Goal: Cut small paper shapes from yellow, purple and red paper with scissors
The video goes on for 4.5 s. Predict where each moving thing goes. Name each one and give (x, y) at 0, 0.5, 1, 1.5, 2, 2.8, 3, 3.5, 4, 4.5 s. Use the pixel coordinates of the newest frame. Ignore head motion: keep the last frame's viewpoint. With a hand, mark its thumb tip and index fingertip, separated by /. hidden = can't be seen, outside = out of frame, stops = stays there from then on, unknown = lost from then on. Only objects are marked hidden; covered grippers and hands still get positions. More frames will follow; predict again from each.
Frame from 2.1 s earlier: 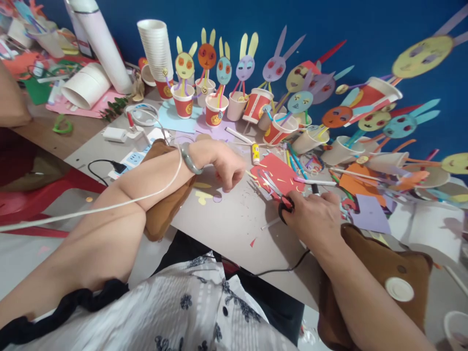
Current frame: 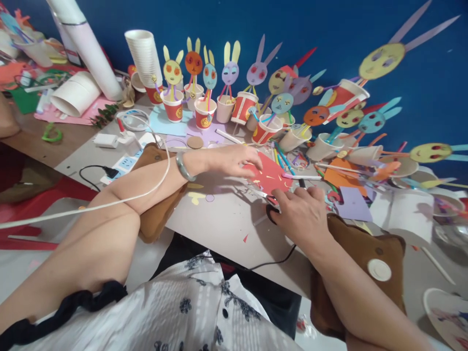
red paper sheet: (268, 174) (268, 174) (265, 171) (275, 164) (295, 153) (299, 153) (300, 153) (281, 160) (282, 151) (268, 121)
black-handled scissors: (269, 200) (288, 187) (276, 187) (320, 172) (347, 180) (348, 181) (348, 181) (286, 205) (345, 185) (279, 193)
right hand: (270, 203)/(273, 199) (289, 194)/(288, 187) (279, 192)/(275, 186) (295, 175)/(302, 171) (311, 176)/(328, 171) (312, 176)/(330, 169) (311, 176)/(328, 170) (295, 190)/(289, 190) (314, 176)/(328, 171) (264, 203)/(262, 198)

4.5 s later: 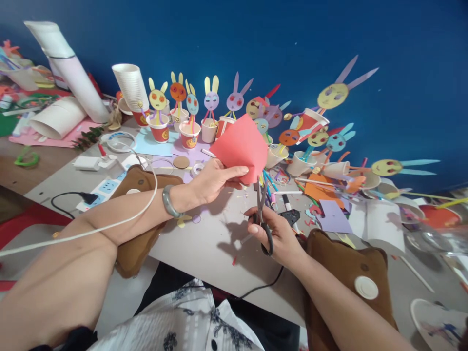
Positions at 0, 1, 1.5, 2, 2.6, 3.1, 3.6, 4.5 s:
red paper sheet: (241, 148) (250, 172) (251, 171) (252, 170) (252, 168) (253, 171) stops
black-handled scissors: (260, 213) (267, 218) (268, 217) (269, 215) (269, 213) stops
left hand: (253, 167)/(249, 168) (266, 186)/(252, 184) (260, 187)/(255, 187) (260, 187)/(254, 187) (260, 187)/(255, 184) (260, 184)/(253, 185) (261, 183)/(255, 178) (261, 180)/(255, 176)
right hand: (246, 224)/(246, 217) (253, 227)/(250, 214) (256, 224)/(251, 213) (256, 222)/(252, 213) (257, 220)/(253, 214) stops

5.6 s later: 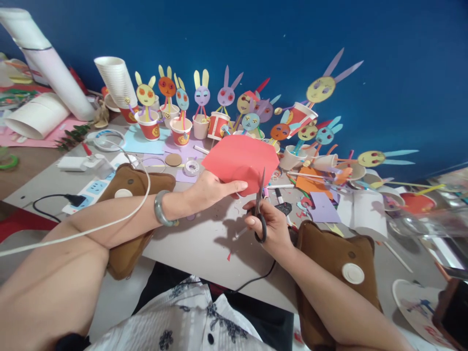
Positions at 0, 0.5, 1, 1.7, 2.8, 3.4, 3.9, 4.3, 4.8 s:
red paper sheet: (242, 162) (244, 163) (246, 163) (246, 164) (249, 161) (254, 159) (254, 159) (256, 157) (260, 157)
left hand: (250, 183)/(240, 184) (249, 186)/(243, 183) (251, 186)/(242, 187) (251, 185)/(246, 182) (251, 175)/(248, 178) (250, 179)/(247, 181) (250, 179)/(247, 180) (251, 178)/(248, 180) (250, 178)/(246, 184)

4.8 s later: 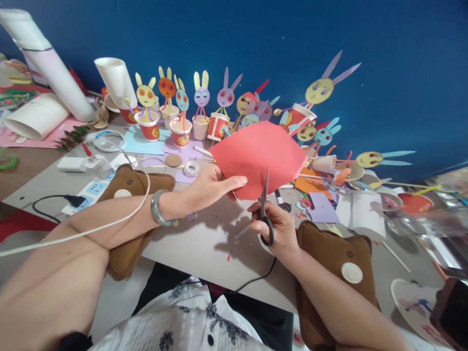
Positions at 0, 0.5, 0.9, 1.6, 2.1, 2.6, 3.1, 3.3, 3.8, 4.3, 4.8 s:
red paper sheet: (259, 158) (259, 157) (260, 162) (262, 160) (262, 162) (265, 162) (264, 165) (264, 168) stops
left hand: (250, 178)/(246, 185) (249, 179)/(242, 188) (249, 183)/(244, 190) (248, 182)/(242, 190) (246, 182)/(234, 191) (247, 181)/(237, 190) (245, 182)/(236, 190) (246, 184)/(238, 192) (246, 184)/(238, 191) stops

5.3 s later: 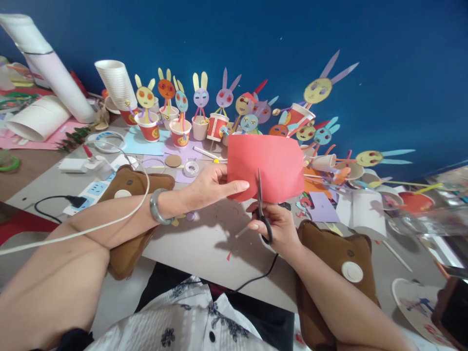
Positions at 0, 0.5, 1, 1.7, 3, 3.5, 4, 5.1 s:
red paper sheet: (265, 168) (271, 173) (273, 174) (282, 174) (285, 180) (286, 181) stops
left hand: (251, 183)/(240, 187) (252, 189)/(240, 195) (250, 189)/(237, 196) (252, 189)/(235, 195) (252, 190)/(230, 198) (252, 190)/(231, 198) (254, 186)/(233, 194) (251, 189)/(234, 202)

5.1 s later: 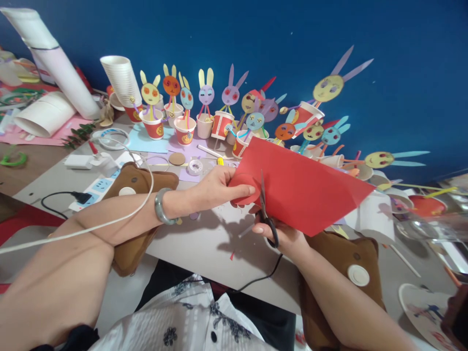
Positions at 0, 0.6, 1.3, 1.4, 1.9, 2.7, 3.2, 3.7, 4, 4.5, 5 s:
red paper sheet: (298, 184) (294, 182) (298, 184) (290, 177) (262, 156) (264, 168) (260, 175) (266, 175) (268, 176) (271, 177) (272, 178)
left hand: (257, 190)/(239, 202) (257, 189)/(241, 201) (263, 183)/(251, 192) (257, 174)/(248, 183) (242, 161)/(240, 164) (247, 175)/(245, 176) (252, 184)/(247, 189) (251, 186)/(250, 187) (252, 188)/(253, 189) stops
right hand: (249, 224)/(260, 221) (250, 222)/(255, 213) (254, 219)/(254, 211) (251, 221)/(248, 211) (254, 233)/(249, 220) (251, 228)/(247, 218) (260, 227)/(248, 218) (258, 222)/(246, 216) (259, 224)/(247, 215) (257, 224)/(250, 217) (257, 225)/(251, 217)

